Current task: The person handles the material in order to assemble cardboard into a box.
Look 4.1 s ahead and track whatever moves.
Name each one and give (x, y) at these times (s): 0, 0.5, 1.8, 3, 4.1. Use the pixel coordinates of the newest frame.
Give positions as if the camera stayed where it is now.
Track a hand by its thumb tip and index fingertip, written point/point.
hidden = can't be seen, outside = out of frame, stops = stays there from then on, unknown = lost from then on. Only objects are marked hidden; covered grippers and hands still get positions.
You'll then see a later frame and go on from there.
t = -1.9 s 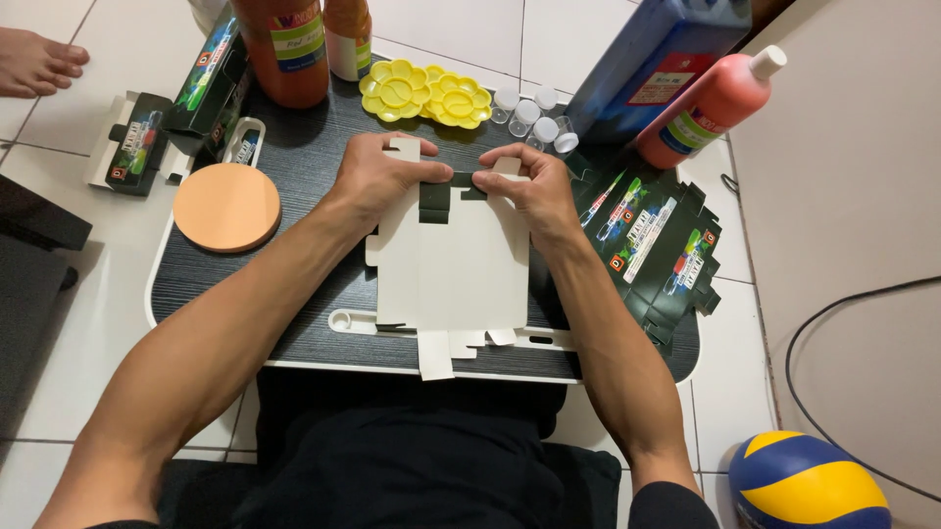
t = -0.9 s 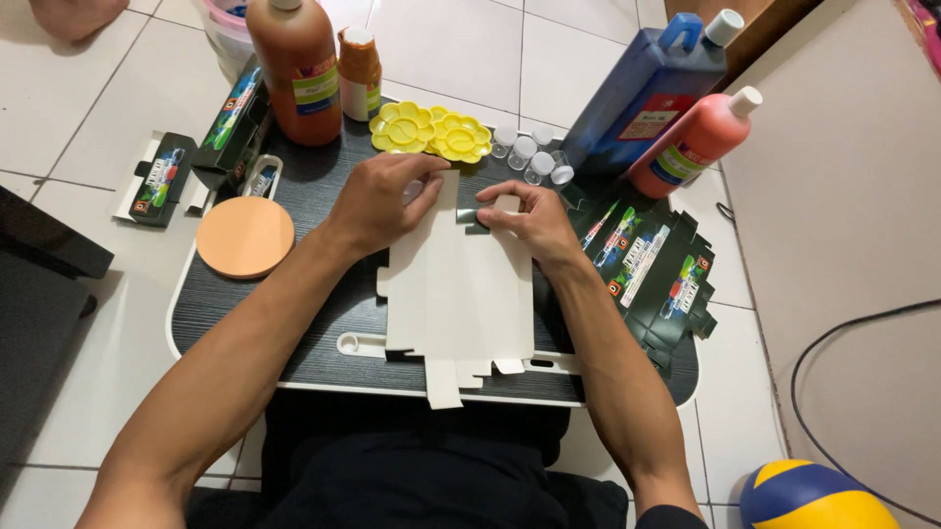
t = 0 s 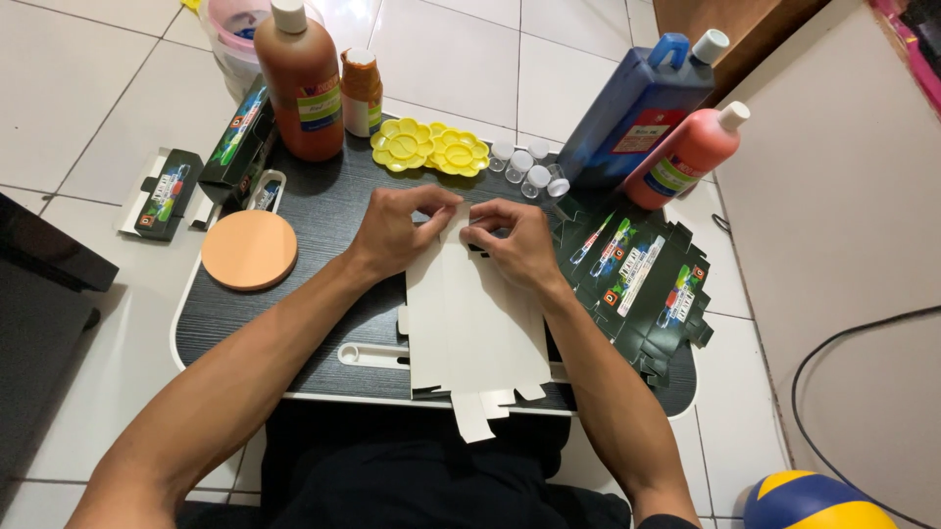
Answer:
left hand: (454, 211)/(465, 199) (461, 219)/(461, 202) (462, 235)/(459, 207) (452, 241)/(457, 218) (451, 239)/(446, 243)
right hand: (466, 236)/(464, 212) (465, 233)/(464, 210) (469, 229)/(463, 219) (486, 201)/(486, 205) (484, 201)/(483, 205)

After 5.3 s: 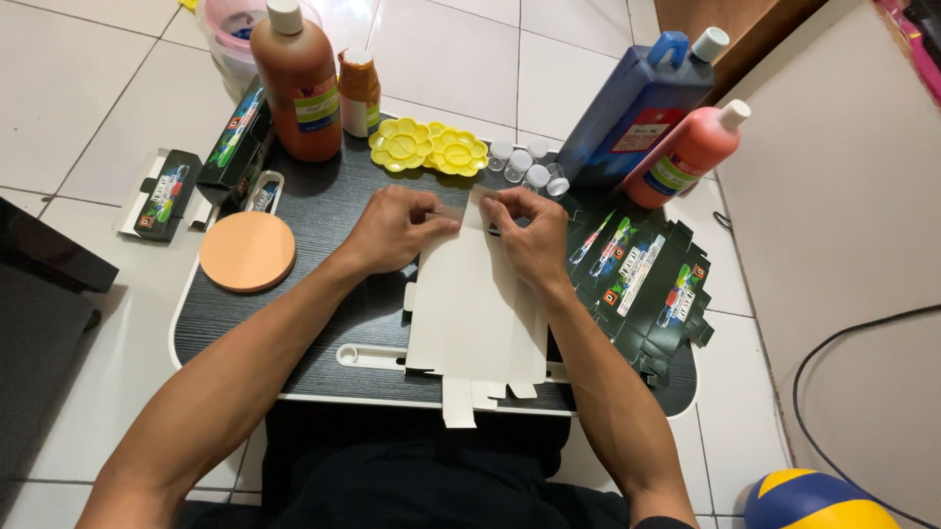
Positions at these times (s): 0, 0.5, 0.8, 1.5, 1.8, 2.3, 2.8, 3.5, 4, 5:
dark green cardboard box with white interior: (475, 307) (460, 297) (462, 298) (460, 286) (459, 266) (472, 278) (470, 289) (469, 261) (453, 243) (470, 262)
left hand: (459, 224)/(448, 227) (451, 215)/(454, 206) (447, 211)/(458, 198) (428, 199)/(450, 183) (425, 191)/(439, 166) (426, 160)/(422, 187) (435, 206)/(433, 214) (436, 210)/(419, 159) (433, 214)/(415, 191) (475, 246)/(470, 179)
right hand: (488, 198)/(484, 196) (494, 196)/(487, 181) (482, 204)/(478, 184) (469, 235)/(473, 188) (507, 187)/(525, 165) (482, 220)/(495, 181) (479, 226)/(488, 185) (499, 201)/(512, 175) (503, 206)/(517, 197) (515, 189)/(515, 197)

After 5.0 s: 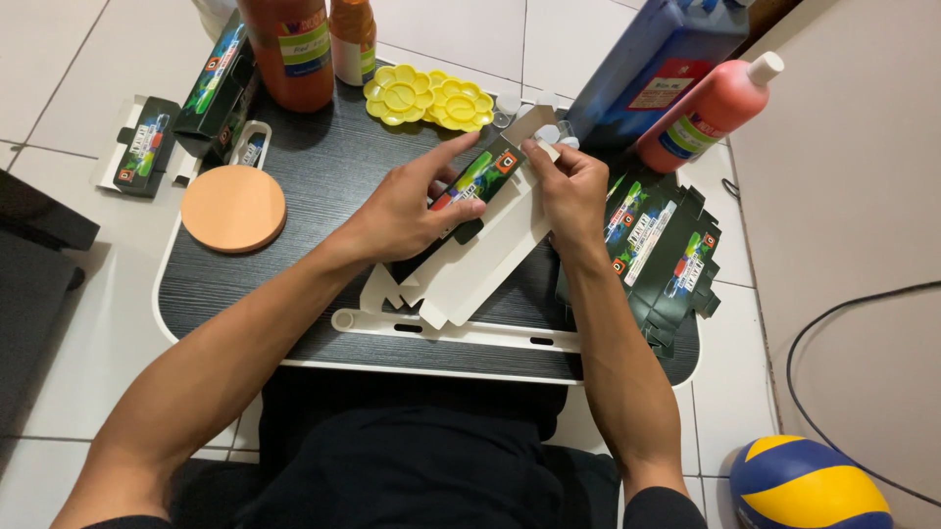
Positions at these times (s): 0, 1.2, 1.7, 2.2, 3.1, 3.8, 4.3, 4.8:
dark green cardboard box with white interior: (473, 223) (472, 221) (482, 189) (493, 178) (499, 146) (505, 145) (492, 150) (487, 169)
left hand: (479, 206)/(475, 132) (473, 200)/(467, 215) (464, 195)/(463, 135) (507, 216)/(478, 167) (518, 205)/(469, 143) (474, 232)/(468, 180) (442, 177)/(459, 143) (505, 219)/(473, 181)
right hand: (523, 145)/(524, 154) (539, 139)/(551, 122) (507, 150)/(534, 133) (544, 149)/(513, 151) (493, 170)/(503, 153) (508, 149)/(527, 146) (497, 161)/(514, 154) (493, 166)/(487, 172)

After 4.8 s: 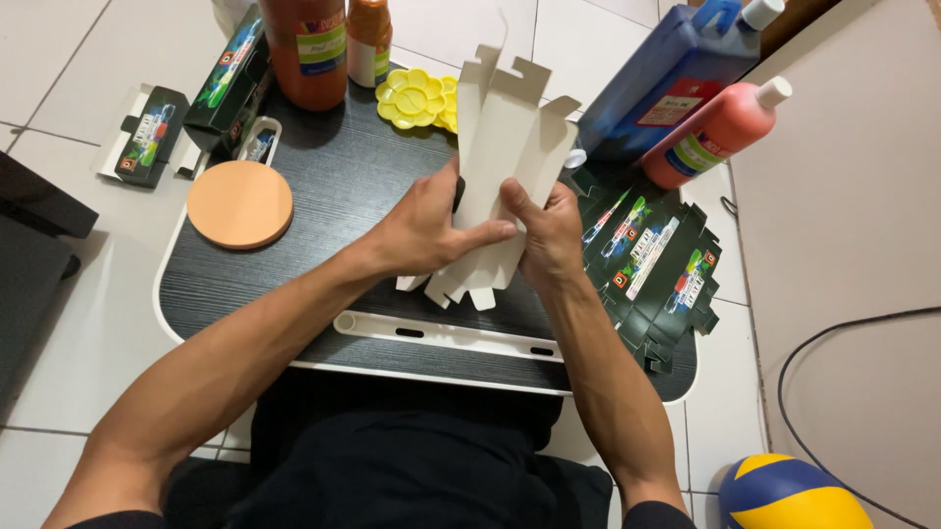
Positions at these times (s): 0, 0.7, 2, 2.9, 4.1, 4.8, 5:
dark green cardboard box with white interior: (500, 176) (488, 191) (493, 253) (506, 262) (518, 131) (512, 122) (513, 129)
left hand: (517, 227)/(486, 188) (446, 186)/(446, 140) (485, 176)/(487, 137) (496, 185)/(498, 161) (499, 185)/(499, 175) (495, 192)/(500, 182) (498, 197)/(506, 189)
right hand: (506, 174)/(499, 179) (499, 183)/(530, 171) (522, 165)/(520, 159) (525, 162)/(522, 157) (500, 184)/(523, 169) (484, 185)/(487, 183) (489, 189)/(493, 189)

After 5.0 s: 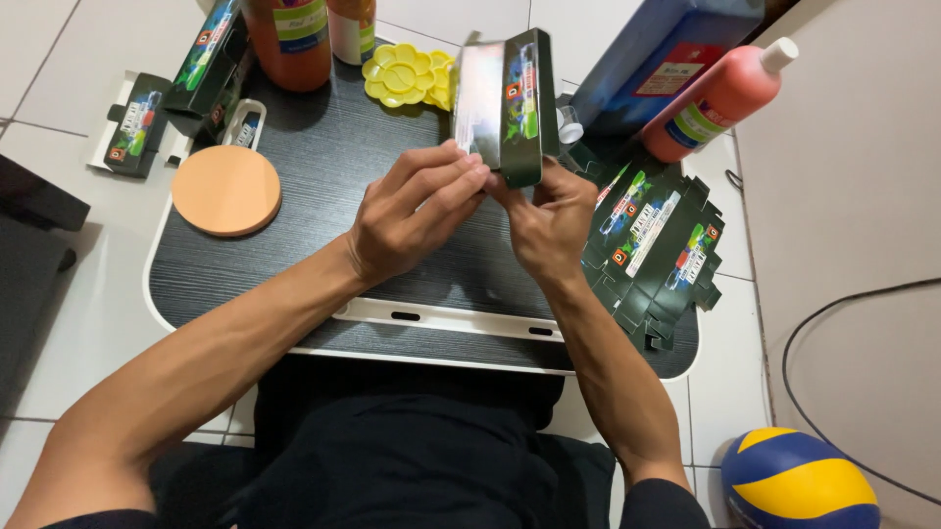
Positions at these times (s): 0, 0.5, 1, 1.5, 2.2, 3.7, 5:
dark green cardboard box with white interior: (503, 106) (483, 113) (510, 89) (442, 204) (467, 214) (489, 225) (521, 232)
left hand: (489, 180)/(496, 171) (463, 154)/(448, 121) (454, 160)/(414, 85) (442, 129)/(452, 87) (455, 136)/(448, 169) (459, 135)/(461, 131) (486, 162)/(487, 134)
right hand: (481, 172)/(484, 171) (491, 151)/(511, 121) (602, 116)/(589, 107) (476, 163)/(489, 111) (512, 141)/(496, 133) (499, 143)/(490, 132) (499, 152)/(483, 165)

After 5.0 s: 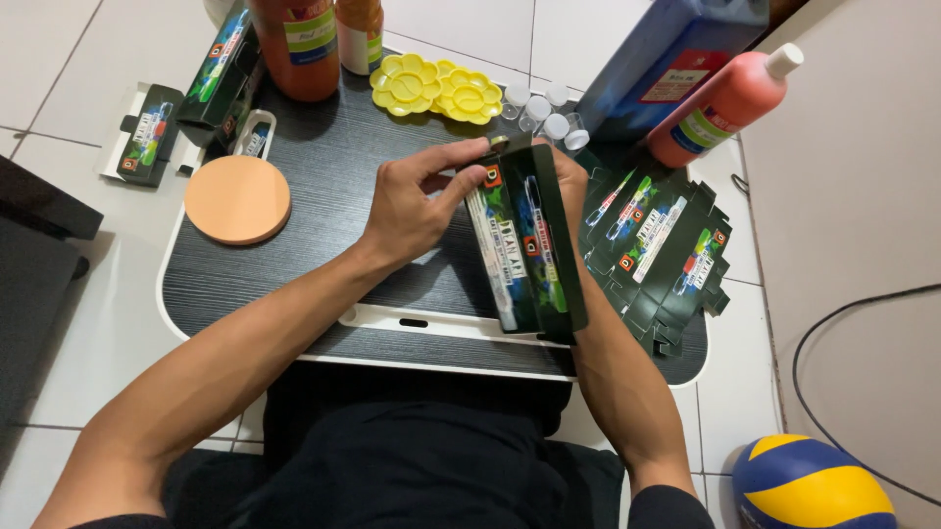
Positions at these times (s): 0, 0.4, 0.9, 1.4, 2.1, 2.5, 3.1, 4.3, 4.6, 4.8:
dark green cardboard box with white interior: (523, 240) (514, 169) (490, 150) (472, 99) (500, 101) (436, 163) (427, 184) (442, 183) stops
left hand: (488, 170)/(489, 143) (480, 156)/(477, 132) (479, 169)/(479, 152) (488, 177)/(497, 183) (508, 218)/(513, 166) (473, 228)/(464, 231) (364, 149)/(342, 170) (361, 174)/(356, 179) (360, 170)/(358, 139) (361, 176)/(359, 134)
right hand: (501, 161)/(485, 173) (516, 180)/(522, 170) (526, 174)/(520, 173) (498, 174)/(524, 131) (509, 192)/(507, 194) (489, 228)/(485, 232) (505, 223)/(490, 232) (510, 206)/(509, 198) (510, 201)/(537, 191) (516, 198)/(537, 180)

